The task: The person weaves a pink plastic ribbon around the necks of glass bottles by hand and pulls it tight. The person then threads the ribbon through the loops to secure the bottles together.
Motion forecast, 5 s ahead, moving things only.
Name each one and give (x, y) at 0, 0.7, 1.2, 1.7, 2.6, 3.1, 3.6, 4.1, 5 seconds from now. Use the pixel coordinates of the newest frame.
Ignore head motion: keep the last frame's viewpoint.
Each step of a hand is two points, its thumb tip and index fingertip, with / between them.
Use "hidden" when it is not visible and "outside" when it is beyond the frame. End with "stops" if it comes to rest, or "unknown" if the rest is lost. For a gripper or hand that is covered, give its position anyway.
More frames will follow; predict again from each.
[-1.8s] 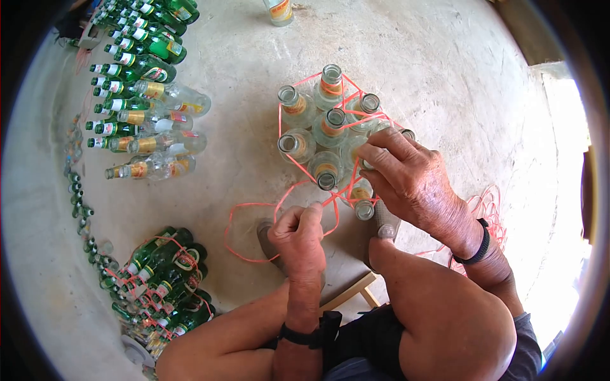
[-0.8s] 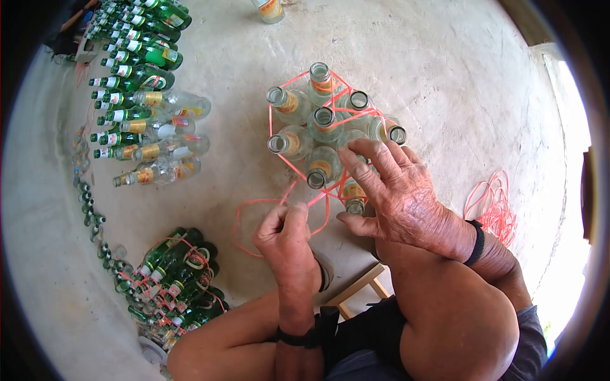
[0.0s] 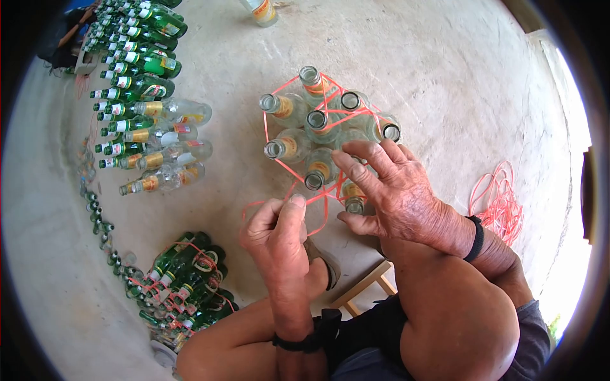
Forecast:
bundle of clear glass bottles: (330, 134) (331, 131) (330, 129) (329, 121) (328, 130) (327, 133) (327, 132) (325, 130) (321, 135)
pink plastic ribbon: (315, 197) (331, 185) (328, 183) (225, 11) (295, 162) (294, 174) (296, 174) (310, 185) (318, 185)
left hand: (294, 196)/(292, 223) (320, 164)/(325, 167) (315, 153)/(319, 155) (309, 155)/(310, 156) (298, 163)/(294, 159) (294, 182)/(290, 179) (297, 180)/(292, 179) (309, 191)/(307, 189) (326, 188)/(327, 185)
right hand: (354, 211)/(340, 154) (350, 206)/(340, 159) (349, 193)/(344, 166) (341, 175)/(333, 164) (344, 171)/(345, 169) (344, 174)/(343, 169) (359, 212)/(339, 178) (375, 201)/(354, 182) (367, 181)/(363, 174)

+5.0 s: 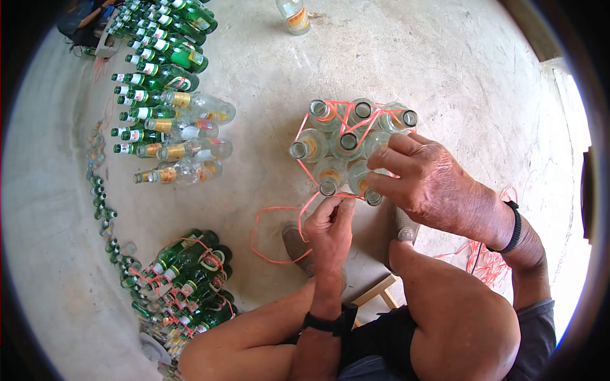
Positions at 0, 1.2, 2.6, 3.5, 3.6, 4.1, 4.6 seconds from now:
pink plastic ribbon: (343, 195) (340, 193) (350, 191) (363, 187) stops
left hand: (350, 199)/(351, 196) (345, 182)/(353, 193) (353, 186)/(360, 197) (352, 188)/(360, 193) (353, 188)/(360, 194) (355, 190)/(361, 194) (358, 188)/(362, 192)
right hand: (394, 195)/(392, 188) (374, 181)/(360, 188) (359, 184)/(362, 182) (377, 160)/(370, 160) (381, 154)/(376, 156) (372, 138)/(368, 135) (398, 142)/(399, 141)

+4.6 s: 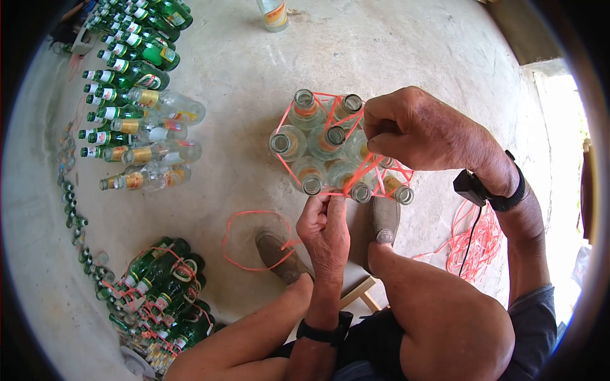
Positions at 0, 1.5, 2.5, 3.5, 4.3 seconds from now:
pink plastic ribbon: (346, 189) (347, 189) (330, 198) (332, 199) (331, 189)
left hand: (338, 192)/(342, 196) (338, 190)/(342, 196) (308, 200)/(306, 215) (318, 201)/(319, 201) (312, 174)/(311, 173)
right hand: (384, 142)/(385, 141) (398, 144)/(395, 144) (390, 197)/(380, 156) (393, 191)/(382, 162) (398, 192)/(386, 162)

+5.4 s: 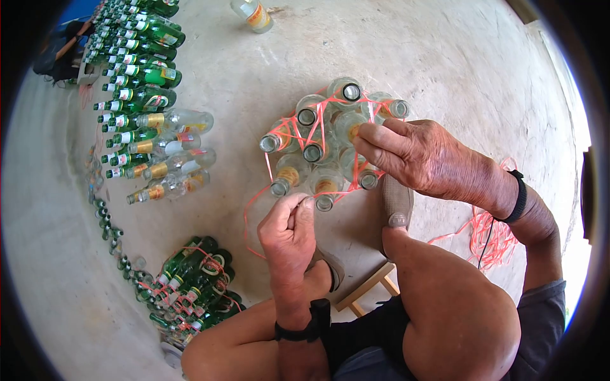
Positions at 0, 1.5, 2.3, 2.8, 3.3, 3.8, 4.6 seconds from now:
pink plastic ribbon: (315, 195) (306, 203) (308, 198) (298, 193) (303, 195) stops
left hand: (307, 201)/(305, 197) (301, 209)/(300, 209) (310, 202)/(312, 204) (309, 192)/(309, 196) (305, 182)/(310, 187) (308, 182)/(313, 188) (307, 183)/(316, 188)
right hand: (393, 167)/(363, 141) (396, 161)/(360, 139) (371, 189)/(349, 175) (335, 193)/(312, 198) (333, 183)/(312, 188) (324, 187)/(310, 185) (323, 198)/(312, 191)

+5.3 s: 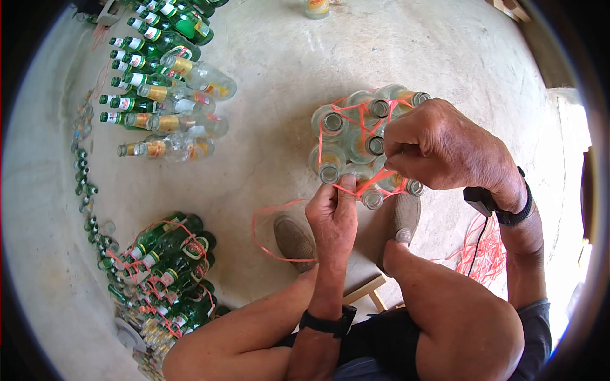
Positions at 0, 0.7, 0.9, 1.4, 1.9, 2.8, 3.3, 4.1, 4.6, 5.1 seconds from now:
bundle of clear glass bottles: (377, 141) (377, 141) (377, 141) (377, 141) (380, 144) (385, 143) (387, 145) (389, 139) stops
pink plastic ribbon: (358, 192) (358, 184) (358, 184) (357, 188) (341, 190) (344, 193) (347, 194) (359, 178) (340, 168) (327, 166)
left hand: (349, 176)/(357, 184) (352, 178)/(355, 180) (350, 179)/(351, 181) (345, 182)/(346, 192) (317, 197)/(316, 220) (318, 213)/(308, 244) (315, 208)/(308, 240) (344, 139)/(343, 151) (321, 133)/(321, 145) (308, 147)/(309, 154)
right hand: (401, 159)/(409, 157) (374, 125)/(385, 117) (374, 121)/(385, 113) (395, 135)/(387, 124) (397, 141)/(389, 132) (373, 209)/(381, 196) (376, 208)/(387, 200) (379, 208)/(381, 198) (383, 208)/(379, 193) (384, 208)/(380, 191)

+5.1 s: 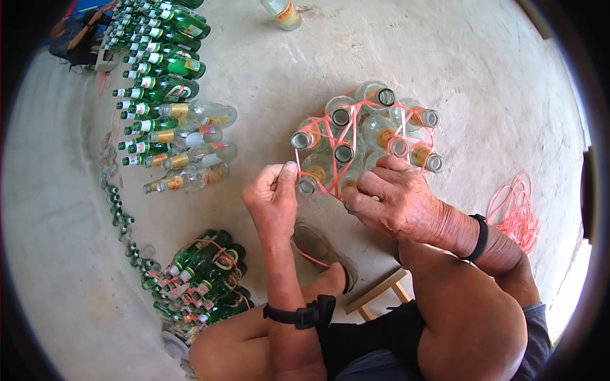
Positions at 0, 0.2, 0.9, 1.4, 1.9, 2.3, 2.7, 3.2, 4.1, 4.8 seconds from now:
pink plastic ribbon: (311, 178) (310, 182) (337, 201) (336, 198) (337, 194) (329, 181) (328, 181) (327, 179) (335, 188) (337, 186)
left hand: (291, 165)/(293, 171) (292, 176)/(296, 180) (328, 205)/(327, 211) (324, 201)/(326, 201) (330, 188)/(331, 188) (334, 176)/(334, 172) (335, 168)/(341, 170) (337, 166)/(340, 175) (335, 167)/(337, 183) (330, 174)/(334, 178)
right hand: (366, 210)/(356, 196) (372, 212)/(360, 200) (407, 203)/(398, 197) (406, 207)/(389, 192) (397, 216)/(386, 191) (349, 187)/(349, 179) (348, 190)/(349, 185) (348, 193)/(343, 184) (374, 161)/(376, 157) (371, 137)/(362, 133)

